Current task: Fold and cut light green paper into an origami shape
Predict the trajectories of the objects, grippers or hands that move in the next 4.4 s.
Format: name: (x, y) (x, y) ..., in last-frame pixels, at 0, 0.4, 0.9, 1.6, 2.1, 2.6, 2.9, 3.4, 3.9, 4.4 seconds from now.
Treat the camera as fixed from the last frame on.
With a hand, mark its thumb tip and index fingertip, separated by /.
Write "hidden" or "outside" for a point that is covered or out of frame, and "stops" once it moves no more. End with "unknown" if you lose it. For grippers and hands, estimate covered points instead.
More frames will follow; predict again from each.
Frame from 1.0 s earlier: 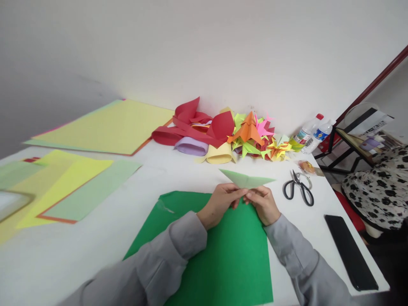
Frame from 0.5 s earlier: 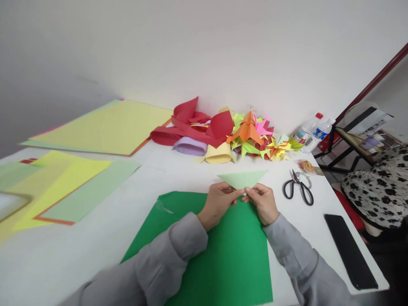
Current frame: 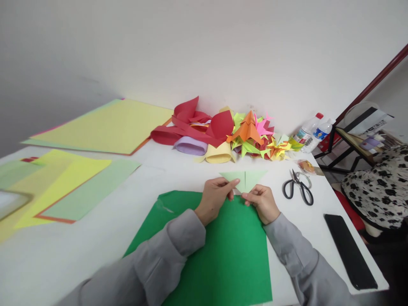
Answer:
left hand: (242, 182)/(233, 194) (229, 171)/(226, 182) (228, 168)/(228, 181) (230, 170)/(227, 177) (228, 167)/(225, 177) (250, 186)/(239, 194) (248, 181)/(236, 192) (246, 180)/(241, 190) (246, 189)/(243, 193) (244, 187)/(241, 190)
right hand: (240, 195)/(247, 199) (241, 195)/(247, 198) (243, 194)/(251, 197) (242, 194)/(248, 197) (242, 193)/(249, 197) (239, 193)/(246, 197) (239, 185)/(243, 192) (244, 181)/(248, 183) (253, 176)/(249, 191) (268, 172)/(257, 179)

